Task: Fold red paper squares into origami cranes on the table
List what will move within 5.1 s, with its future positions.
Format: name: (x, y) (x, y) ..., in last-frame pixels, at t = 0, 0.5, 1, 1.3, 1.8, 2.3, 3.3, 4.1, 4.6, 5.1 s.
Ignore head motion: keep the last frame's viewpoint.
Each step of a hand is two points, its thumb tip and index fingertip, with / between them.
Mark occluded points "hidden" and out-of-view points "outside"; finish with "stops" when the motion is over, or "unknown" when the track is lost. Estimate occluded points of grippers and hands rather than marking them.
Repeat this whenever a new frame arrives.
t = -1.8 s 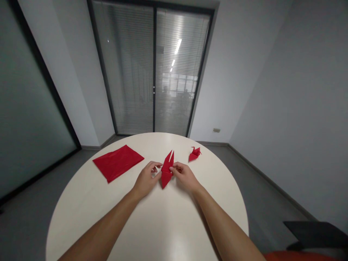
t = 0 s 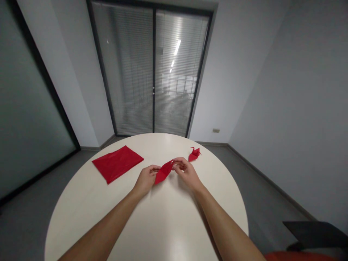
left hand: (163, 172)/(163, 170) (163, 174)/(162, 169) (162, 171)/(160, 169) (163, 172)/(160, 170) (165, 174)/(162, 171) (162, 170)/(161, 167) (157, 172)/(164, 171) (156, 172)/(163, 172) stops
right hand: (173, 166)/(172, 162) (173, 167)/(173, 166) (174, 165)/(174, 165) (173, 165)/(175, 164) (174, 163)/(176, 161) (173, 165)/(173, 163) (172, 171)/(170, 171) (173, 175)/(168, 175) (174, 175)/(168, 175) (174, 170)/(170, 169)

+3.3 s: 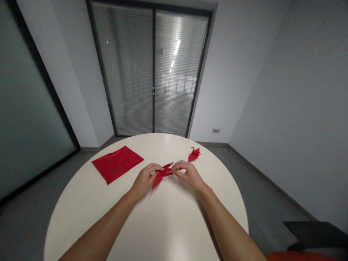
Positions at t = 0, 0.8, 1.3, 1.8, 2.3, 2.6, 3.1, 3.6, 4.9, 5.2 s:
left hand: (158, 172)/(164, 171) (157, 172)/(164, 173) (156, 172)/(163, 172) (155, 173)/(163, 172) (164, 174)/(163, 170) (165, 175)/(164, 172) (166, 175)/(165, 173) (161, 173)/(165, 171) stops
right hand: (173, 171)/(171, 171) (173, 175)/(169, 175) (175, 175)/(169, 176) (175, 170)/(171, 169) (173, 167)/(170, 164) (171, 166)/(172, 165) (171, 166)/(171, 165) (171, 168)/(169, 164) (171, 168)/(171, 164) (174, 167)/(172, 158)

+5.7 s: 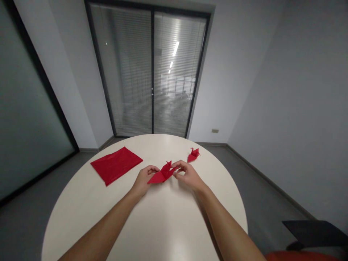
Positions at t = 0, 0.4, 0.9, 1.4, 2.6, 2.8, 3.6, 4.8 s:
red origami crane: (163, 174) (163, 174) (163, 174) (162, 172) (164, 176) (165, 179) (165, 182) (166, 185)
left hand: (161, 174)/(158, 171) (161, 177)/(159, 172) (162, 174)/(160, 171) (163, 173)/(158, 170) (163, 174)/(165, 172) (164, 176)/(165, 174) (161, 179)/(165, 178) (160, 171)/(163, 167)
right hand: (174, 174)/(172, 168) (175, 174)/(172, 172) (174, 170)/(171, 169) (173, 172)/(171, 168) (171, 167)/(173, 165) (171, 168)/(171, 166) (169, 175)/(167, 172) (169, 174)/(166, 171)

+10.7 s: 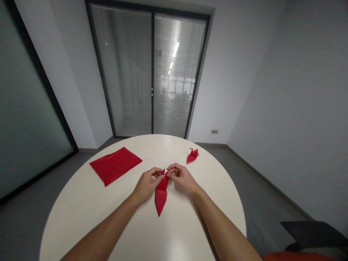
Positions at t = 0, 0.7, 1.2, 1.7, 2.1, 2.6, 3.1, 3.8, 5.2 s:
red origami crane: (162, 190) (163, 189) (163, 188) (166, 187) (168, 188) (168, 190) (170, 190) (167, 188) (159, 190)
left hand: (163, 176)/(165, 173) (164, 175)/(166, 175) (164, 174)/(165, 174) (161, 173)/(164, 171) (158, 181)/(166, 178) (158, 178)/(165, 176) (160, 180)/(163, 180) (160, 176)/(160, 176) (162, 174)/(161, 170)

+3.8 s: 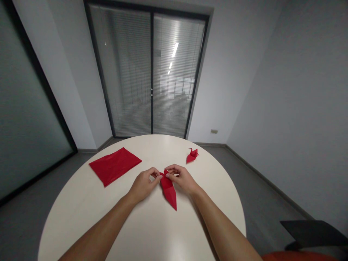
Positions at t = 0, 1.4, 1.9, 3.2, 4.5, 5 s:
red origami crane: (168, 188) (160, 190) (163, 191) (163, 188) (166, 185) (165, 184)
left hand: (160, 176)/(161, 176) (162, 174)/(161, 170) (165, 176)/(165, 174) (163, 176)/(160, 167) (164, 174)/(167, 175) (163, 172)/(165, 174)

